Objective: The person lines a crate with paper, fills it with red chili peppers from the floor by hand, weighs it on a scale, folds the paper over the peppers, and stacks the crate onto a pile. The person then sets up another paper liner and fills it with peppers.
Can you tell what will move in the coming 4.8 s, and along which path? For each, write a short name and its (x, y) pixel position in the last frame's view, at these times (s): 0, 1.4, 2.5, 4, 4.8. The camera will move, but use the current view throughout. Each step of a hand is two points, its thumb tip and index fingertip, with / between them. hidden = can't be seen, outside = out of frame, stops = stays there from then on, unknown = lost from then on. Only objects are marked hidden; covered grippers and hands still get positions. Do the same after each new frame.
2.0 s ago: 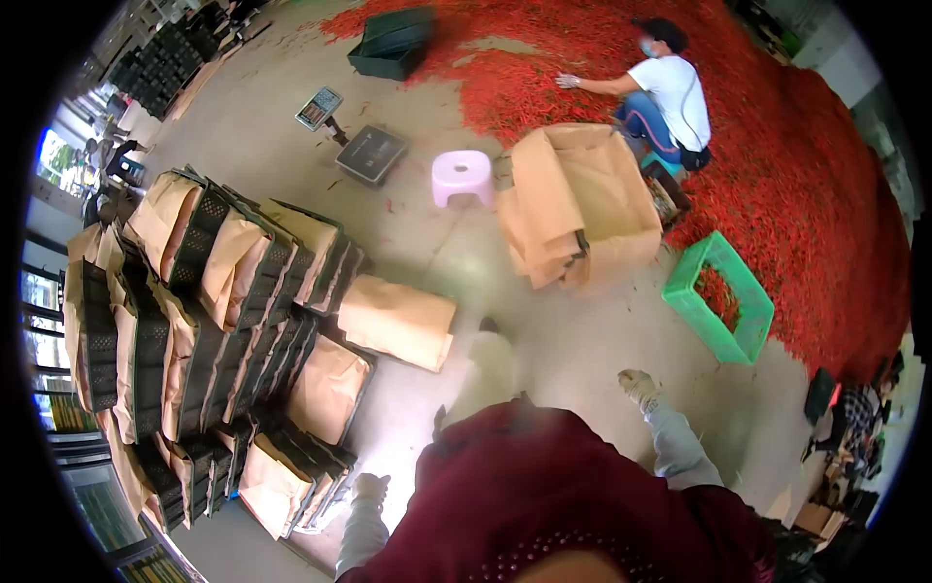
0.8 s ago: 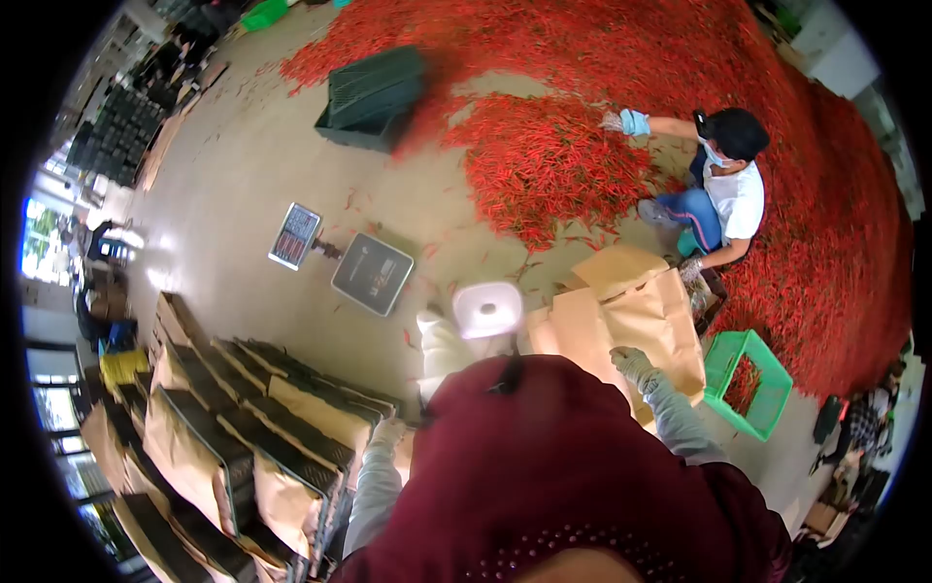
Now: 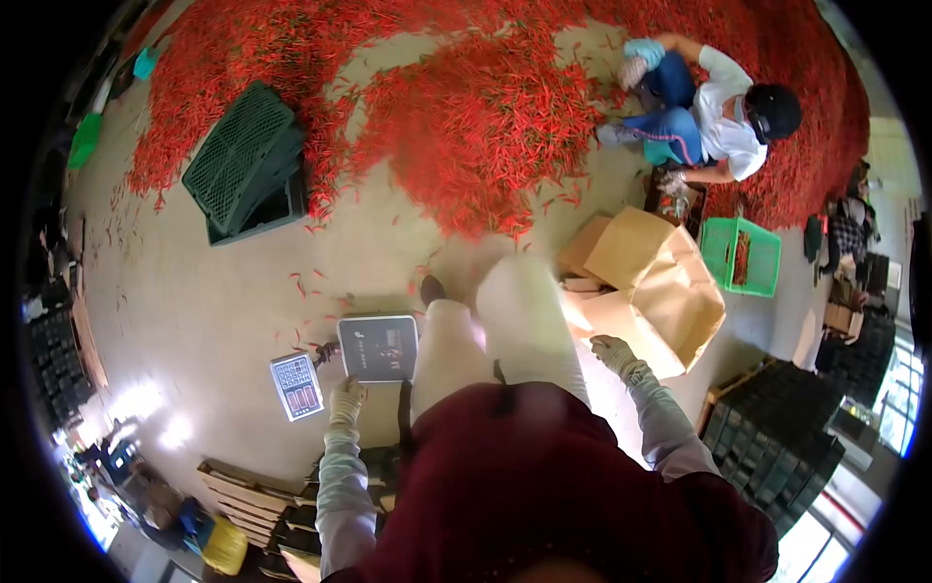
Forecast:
crate lined with brown paper: (658, 289) (658, 289) (658, 289) (659, 297) (694, 244)
left hand: (357, 380)/(359, 373) (478, 213)/(480, 222) (559, 239)/(548, 238) (640, 275)/(638, 264) (652, 222)/(654, 196)
right hand: (591, 345)/(589, 342) (481, 222)/(480, 212) (566, 244)/(564, 232) (700, 351)/(705, 354) (746, 318)/(754, 310)

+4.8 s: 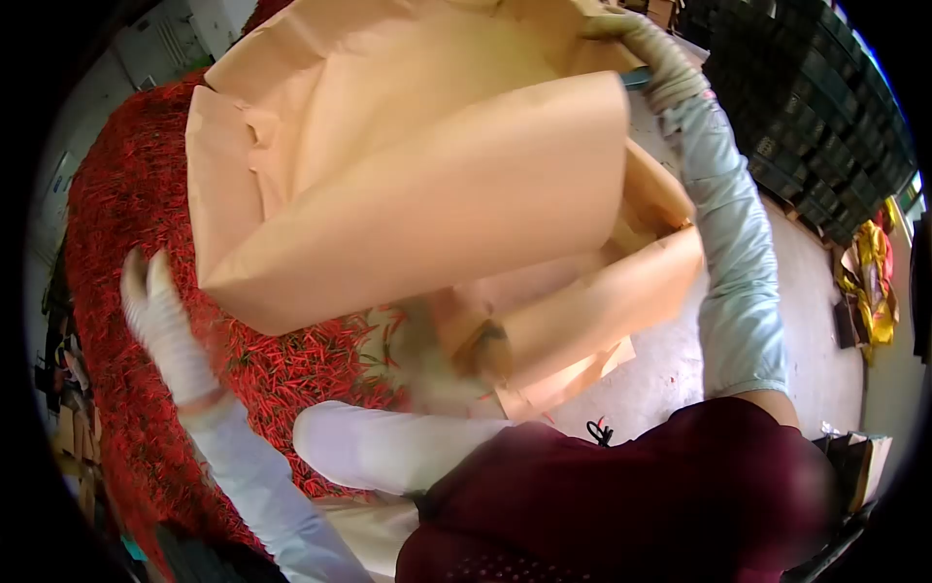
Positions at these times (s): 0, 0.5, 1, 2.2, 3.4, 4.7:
crate lined with brown paper: (415, 153) (169, 254) (145, 438) (308, 558) (293, 532) (313, 542)
left hand: (149, 281)/(138, 261) (168, 368)/(181, 357) (192, 535)/(187, 535) outside (377, 576)/outside (368, 567)/(354, 572)
right hand: (566, 32)/(556, 20) (243, 266)/(245, 205) (128, 382)/(97, 332) (310, 502)/(308, 500) (346, 493)/(324, 492) (373, 555)/(376, 546)

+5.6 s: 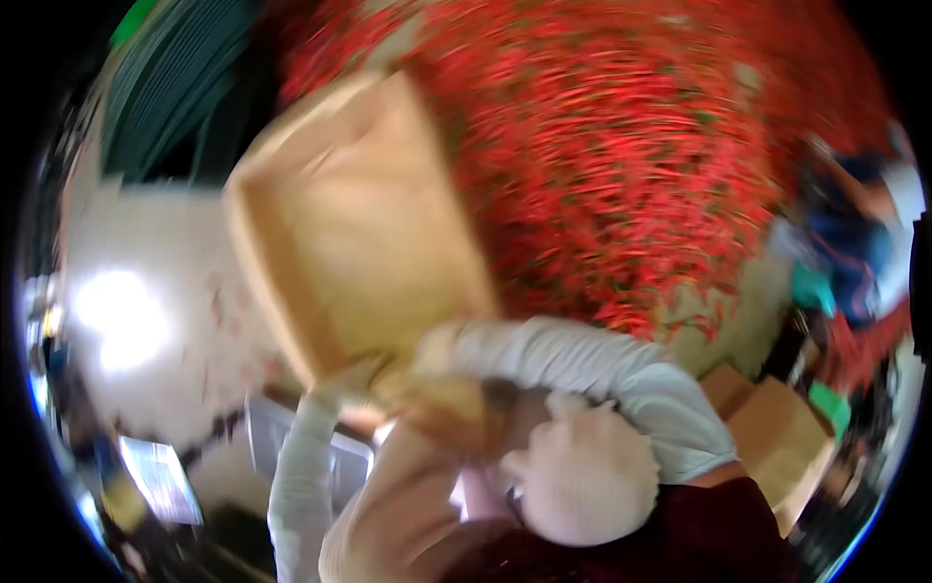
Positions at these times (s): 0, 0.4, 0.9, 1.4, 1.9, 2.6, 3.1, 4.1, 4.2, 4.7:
crate lined with brown paper: (371, 240) (342, 281) (316, 297) (334, 265) stops
handful of red chili peppers: hidden hidden hidden hidden (640, 142) (635, 152) (347, 262) (388, 239) stops
handful of red chili peppers: hidden hidden hidden hidden hidden hidden hidden (617, 202) (617, 205) (607, 226)
left hand: (383, 442)/(376, 386) (379, 450)/(376, 404) (313, 360)/(303, 356) (535, 98)/(503, 91) (637, 133)/(579, 105) (648, 160)/(633, 137) (295, 295)/(289, 280) (571, 168)/(546, 168) (572, 165)/(547, 168) (579, 184)/(572, 191)
right hand: (396, 412)/(408, 395) (674, 208)/(677, 193) (718, 172)/(720, 167) (711, 132)/(705, 122) (712, 134)/(692, 125) (701, 168)/(679, 146) (436, 267)/(428, 209) (670, 216)/(667, 193) (665, 215)/(660, 193) (666, 213)/(637, 208)

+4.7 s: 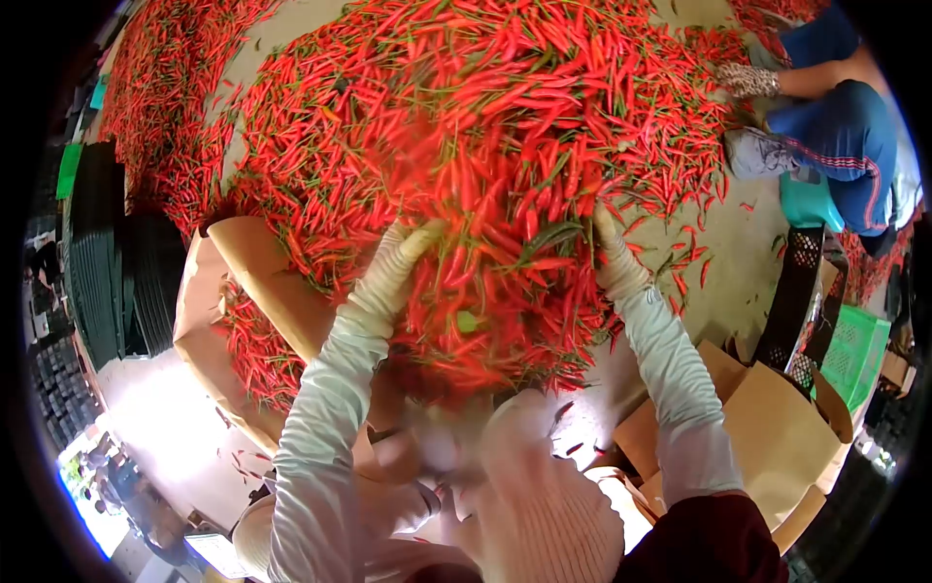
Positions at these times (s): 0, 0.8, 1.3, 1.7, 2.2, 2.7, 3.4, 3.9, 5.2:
handful of red chili peppers: (502, 255) (209, 339) hidden hidden hidden hidden hidden hidden hidden
handful of red chili peppers: hidden hidden hidden (483, 330) (439, 343) (270, 410) hidden hidden hidden
handful of red chili peppers: hidden hidden hidden hidden hidden hidden (446, 222) (422, 230) (217, 333)
left hand: (427, 231)/(440, 228) (202, 347)/(197, 328) (271, 401)/(256, 361) (381, 304)/(347, 300) (384, 324)/(411, 311) (246, 445)/(264, 418) (324, 179)/(289, 183) (343, 214)/(361, 204) (216, 349)/(187, 333)
right hand: (600, 207)/(567, 201) (203, 347)/(213, 284) (520, 293)/(534, 259) (607, 281)/(607, 274) (484, 301)/(461, 309) (274, 440)/(270, 383) (578, 182)/(559, 177) (484, 184)/(459, 187) (218, 336)/(196, 300)

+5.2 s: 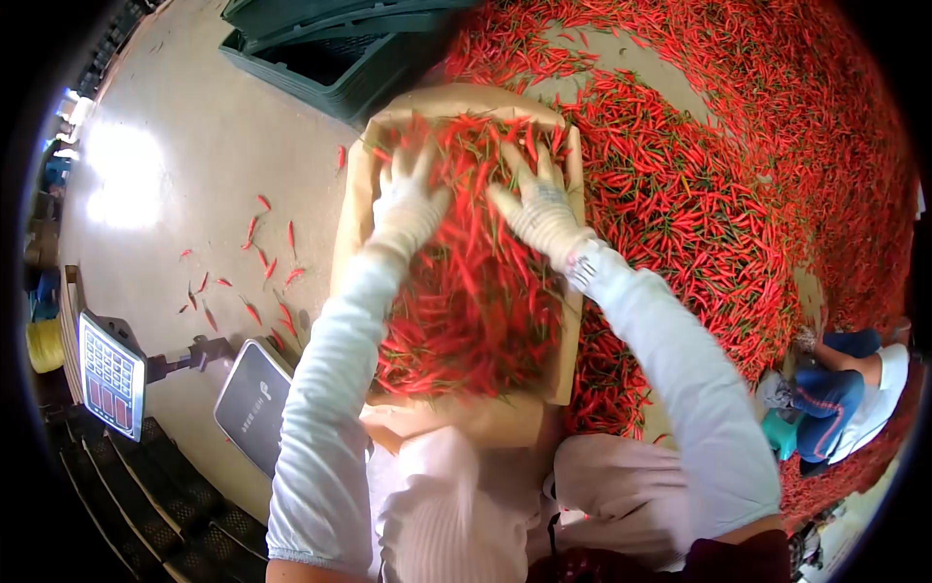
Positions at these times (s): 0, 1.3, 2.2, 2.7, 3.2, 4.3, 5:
crate lined with brown paper: (463, 259) (463, 259) (463, 259) (463, 259) (463, 259) (453, 266) (386, 314)
handful of red chili peppers: hidden hidden (642, 378) (623, 352) (656, 346) hidden hidden
left hand: (445, 190)/(430, 138) (422, 365)/(409, 332) (582, 375)/(579, 356) (590, 387)/(592, 330) (597, 389)/(605, 311) (391, 385)/(393, 384) (240, 432)/(241, 423)
right hand: (504, 193)/(520, 145) (498, 338)/(509, 313) (650, 365)/(659, 365) (600, 363)/(621, 360) (592, 361)/(591, 330) (519, 131)/(537, 125) (565, 168)/(550, 184)

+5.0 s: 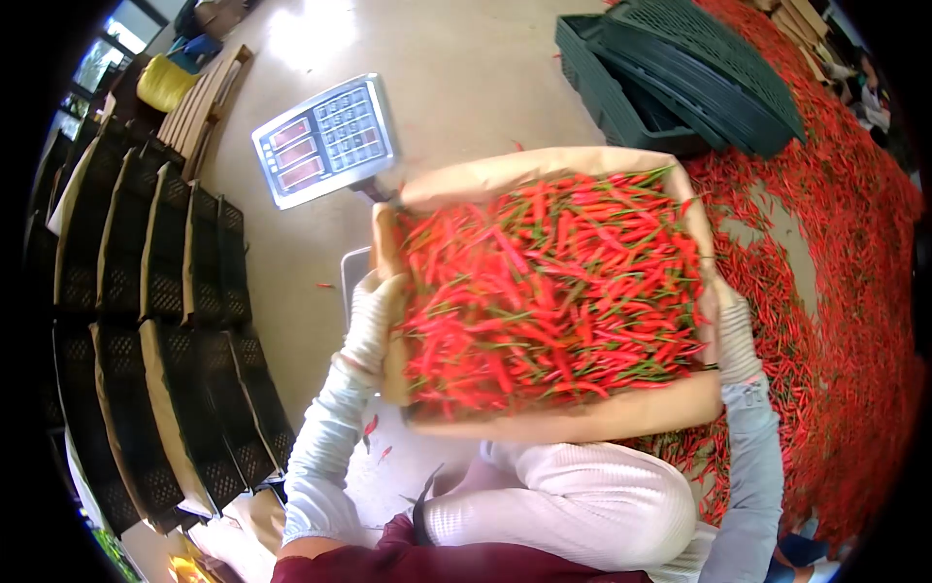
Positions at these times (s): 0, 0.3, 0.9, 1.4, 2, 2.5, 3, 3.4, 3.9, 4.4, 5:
crate lined with brown paper: (546, 294) (448, 305) (428, 301) stops
handful of red chili peppers: hidden hidden hidden hidden hidden hidden (713, 356) (741, 364) (745, 345) (316, 284) (315, 304)
left hand: (389, 284)/(390, 280) (315, 306)/(317, 302) (300, 305)/(295, 302) (459, 422)/(450, 388) (605, 385)/(606, 382) (651, 418)/(640, 399) (711, 336)/(701, 316) (740, 375)/(739, 373) (779, 368)/(778, 346) (270, 312)/(292, 298) (264, 318)/(264, 291)
right hand: (702, 285)/(688, 289) (589, 288)/(578, 304) (575, 309)/(571, 306) (746, 402)/(742, 400) (670, 457)/(669, 450) (740, 380)/(762, 381) (739, 373)/(749, 382) (756, 383)/(748, 377) (785, 364)/(773, 336) (309, 291)/(331, 261) (350, 308)/(366, 274)

